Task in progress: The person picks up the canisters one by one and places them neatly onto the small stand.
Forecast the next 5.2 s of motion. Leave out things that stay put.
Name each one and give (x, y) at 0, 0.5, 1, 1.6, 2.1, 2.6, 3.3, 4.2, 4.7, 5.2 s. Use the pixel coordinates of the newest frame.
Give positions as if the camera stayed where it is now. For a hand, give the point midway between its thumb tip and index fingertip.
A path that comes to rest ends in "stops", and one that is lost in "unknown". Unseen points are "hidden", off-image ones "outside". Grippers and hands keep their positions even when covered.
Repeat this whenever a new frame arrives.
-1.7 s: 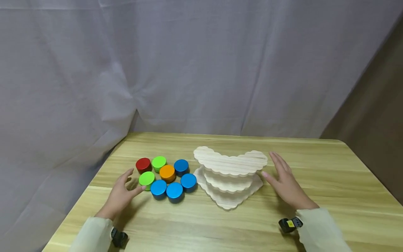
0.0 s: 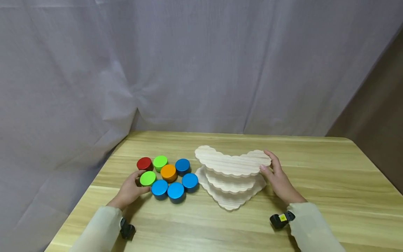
green round canister: (148, 180) (147, 179) (139, 172) (163, 162) (187, 157) (210, 154) (241, 148) (257, 152) (258, 154) (259, 155)
left hand: (157, 178) (157, 179) (149, 171) (172, 161) (197, 156) (220, 153) (250, 149) (264, 153) stops

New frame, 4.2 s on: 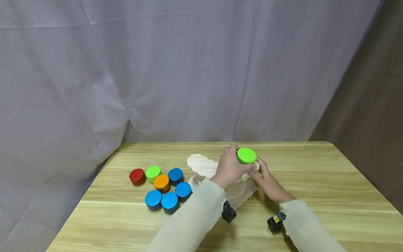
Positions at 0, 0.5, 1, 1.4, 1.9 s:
left hand: (253, 158) (255, 160) (255, 160) (243, 157) (216, 157)

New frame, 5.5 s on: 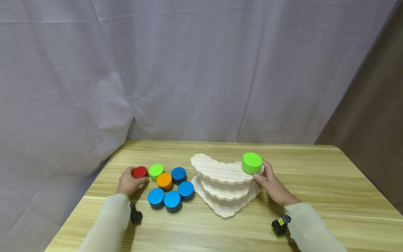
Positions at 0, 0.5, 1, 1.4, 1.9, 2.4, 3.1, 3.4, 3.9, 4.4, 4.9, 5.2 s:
red round canister: (140, 174) (135, 169) (141, 160) (150, 156) (171, 158) (194, 159) (219, 164) (225, 165) (233, 166) (236, 166) stops
left hand: (150, 173) (144, 168) (150, 159) (160, 155) (181, 156) (204, 158) (228, 162) (234, 164) (241, 165) (245, 167) stops

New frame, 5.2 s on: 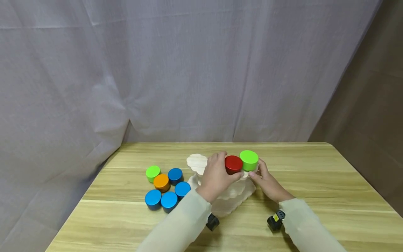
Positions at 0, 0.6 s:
left hand: (241, 163) (215, 165)

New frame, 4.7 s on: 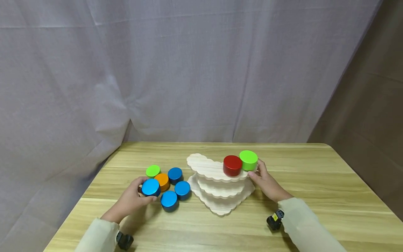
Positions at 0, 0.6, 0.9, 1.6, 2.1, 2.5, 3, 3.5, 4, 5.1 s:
blue round canister: (151, 188) (152, 184) (157, 180) (180, 169) (198, 166) (207, 164) (212, 164) stops
left hand: (162, 188) (163, 184) (168, 179) (190, 169) (207, 166) (215, 164) (220, 163) (222, 164) (222, 164) (214, 160)

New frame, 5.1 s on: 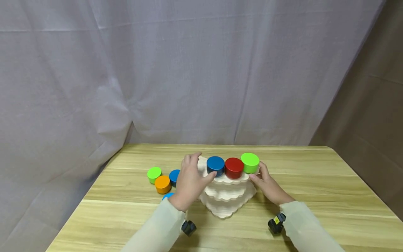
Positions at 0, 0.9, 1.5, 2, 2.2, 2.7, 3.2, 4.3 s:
left hand: (215, 162) (189, 171) (178, 182) (176, 190) (176, 192) (179, 198) (180, 201) (179, 201)

